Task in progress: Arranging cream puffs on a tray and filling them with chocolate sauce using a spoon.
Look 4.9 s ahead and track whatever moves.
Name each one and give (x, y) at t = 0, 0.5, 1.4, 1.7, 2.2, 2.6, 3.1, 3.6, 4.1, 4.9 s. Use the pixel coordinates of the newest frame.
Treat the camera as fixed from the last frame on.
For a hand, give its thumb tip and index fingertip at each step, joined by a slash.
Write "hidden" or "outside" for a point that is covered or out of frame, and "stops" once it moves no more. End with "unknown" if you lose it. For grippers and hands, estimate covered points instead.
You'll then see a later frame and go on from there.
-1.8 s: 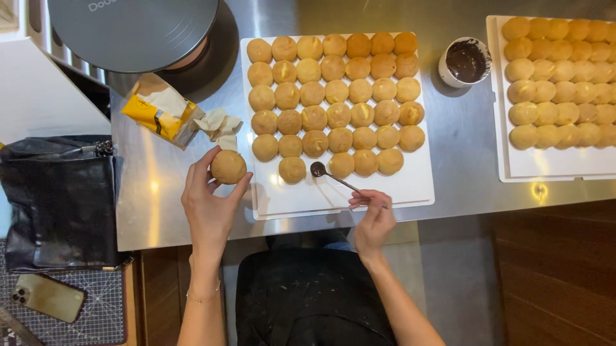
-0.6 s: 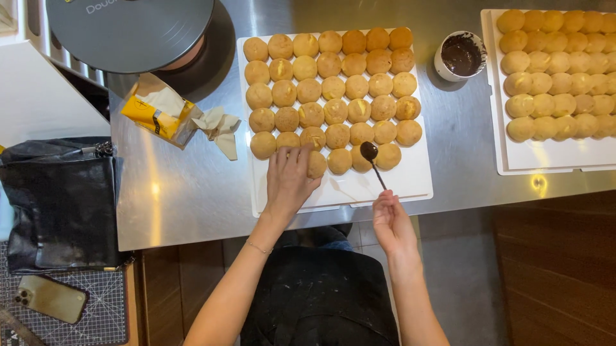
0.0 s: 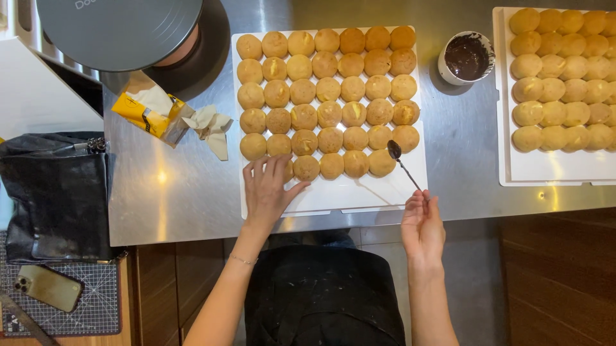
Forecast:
small metal spoon: (408, 173) (467, 149) (502, 73) (499, 72) (362, 185) (341, 189) (367, 187) (501, 95) (494, 88) (494, 88)
golden cream puff: (331, 165) (331, 165) (325, 168) (301, 142) (249, 151) (251, 161) (238, 167) (257, 145) (298, 122) (340, 58)
left hand: (309, 185)/(289, 154) (323, 182)/(308, 148) (346, 175)/(328, 151) (323, 148)/(310, 131) (266, 164)/(254, 134) (266, 181)/(250, 146) (250, 186)/(234, 152) (278, 160)/(256, 128) (327, 121)/(303, 100) (364, 55)/(339, 33)
right hand: (436, 198)/(426, 194) (497, 181)/(482, 174) (537, 91)/(520, 85) (503, 106)/(504, 99) (401, 200)/(387, 196) (355, 206)/(352, 202) (402, 206)/(390, 200) (535, 140)/(517, 127) (452, 106)/(461, 102) (367, 75)/(391, 37)

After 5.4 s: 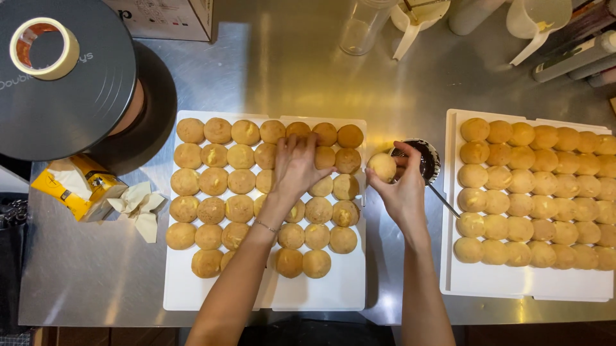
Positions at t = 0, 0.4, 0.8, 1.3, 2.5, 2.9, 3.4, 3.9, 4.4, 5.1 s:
small metal spoon: (440, 197) (440, 197) (440, 197) (440, 197) (440, 197) (440, 197) (440, 197) (440, 197) (440, 197) (427, 182)
golden cream puff: (381, 168) (375, 175) (280, 272) (263, 271) (264, 269) (265, 265) (254, 266) stops
golden cream puff: (289, 262) (289, 262) hidden hidden (302, 276) (331, 299) (328, 318) (305, 324) (301, 322) (243, 261)
left hand: (334, 172)/(316, 140) (334, 166)/(312, 145) (186, 233)/(180, 221) (238, 286)/(244, 266) (272, 288)/(258, 257) (264, 284)/(268, 266) (128, 236)/(120, 215) (125, 224)/(113, 209) outside/(246, 306) (230, 269)/(252, 240)
right hand: (368, 170)/(400, 144) (360, 180)/(388, 152) (272, 289)/(280, 244) (263, 280)/(256, 254) (291, 285)/(317, 267) (315, 302)/(356, 292) (309, 317)/(356, 316) (288, 323)/(338, 321) (284, 327)/(334, 297) (436, 187)/(432, 182)

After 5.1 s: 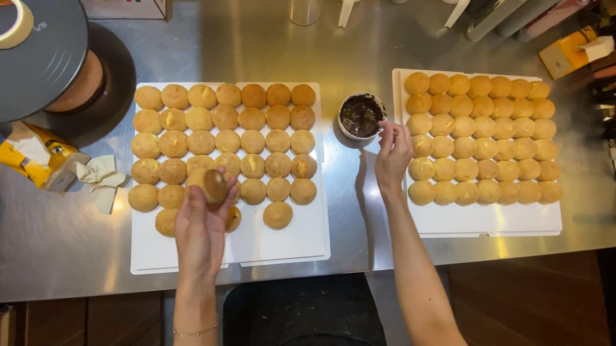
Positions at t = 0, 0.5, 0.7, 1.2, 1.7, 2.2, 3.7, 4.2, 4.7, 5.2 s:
small metal spoon: (380, 125) (387, 129) (389, 142) (390, 127) (255, 242) (237, 250) (355, 207) (377, 155) (369, 142) (369, 142)
golden cream puff: (206, 187) (178, 182) (166, 186) (101, 201) (61, 217) (57, 235) (245, 215) (242, 217) (239, 219) (248, 221)
golden cream puff: (277, 215) (277, 215) (277, 215) (277, 215) (277, 215) (277, 215) (277, 215) (275, 215) (242, 273) (207, 255)
left hand: (191, 187)/(214, 172) (168, 182)/(178, 162) (158, 185)/(168, 166) (101, 200)/(101, 174) (93, 226)/(77, 195) (96, 242)/(75, 208) (267, 233)/(249, 198) (282, 230)/(271, 200) (241, 282)/(246, 258) (199, 254)/(219, 248)
right hand: (388, 128)/(385, 125) (409, 140)/(396, 137) (417, 156)/(403, 151) (407, 154)/(403, 151) (287, 258)/(281, 254) (254, 261)/(256, 257) (381, 226)/(372, 226) (421, 181)/(404, 175) (307, 219)/(317, 208) (243, 235)/(263, 209)

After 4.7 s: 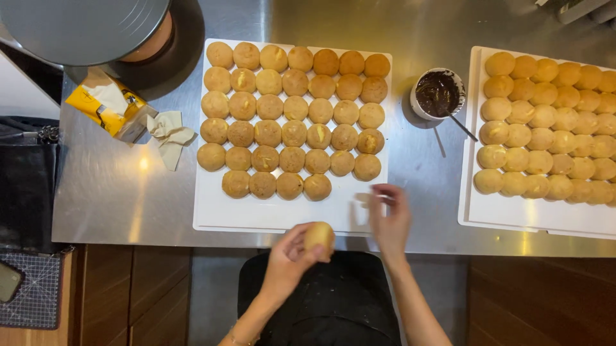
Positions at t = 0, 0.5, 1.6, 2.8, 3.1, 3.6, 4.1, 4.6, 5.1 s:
small metal spoon: (458, 123) (458, 123) (463, 107) (401, 201) (357, 206) (369, 201) (367, 194) (412, 192) (451, 170)
golden cream puff: (319, 238) (279, 216) (306, 160) (246, 171) (244, 174) (279, 182) (329, 176) (345, 180) hidden
left hand: (320, 247)/(319, 225) (273, 214)/(287, 211) (292, 160)/(302, 139) (244, 180)/(248, 160) (250, 193)/(244, 165) (289, 201)/(277, 168) (337, 192)/(322, 161) (344, 194)/(342, 167) (346, 188)/(354, 179)
right hand: (374, 194)/(383, 184) (309, 201)/(332, 178) (459, 110)/(457, 107) (448, 222)/(426, 217) (371, 223)/(364, 218) (388, 217)/(377, 211) (389, 208)/(381, 207) (434, 207)/(425, 205) (486, 192)/(471, 188)

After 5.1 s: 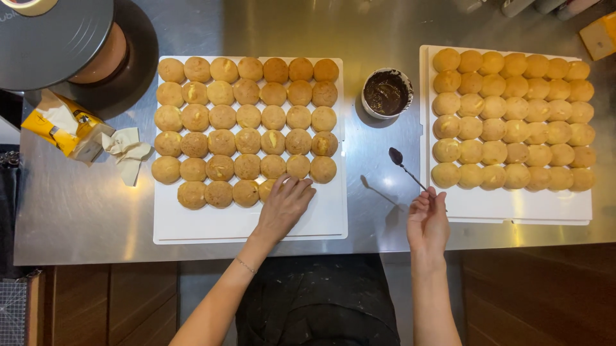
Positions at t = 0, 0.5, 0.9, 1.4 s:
small metal spoon: (411, 174) (418, 102) (419, 103) (411, 111)
golden cream puff: (322, 169) (322, 169) (331, 167) (278, 139)
left hand: (303, 200)/(310, 190) (339, 181)/(319, 151) (337, 180)/(326, 150) (286, 144)/(281, 128)
right hand: (446, 194)/(431, 190) (432, 112)/(424, 109) (440, 110)/(426, 110) (422, 131)/(421, 126)

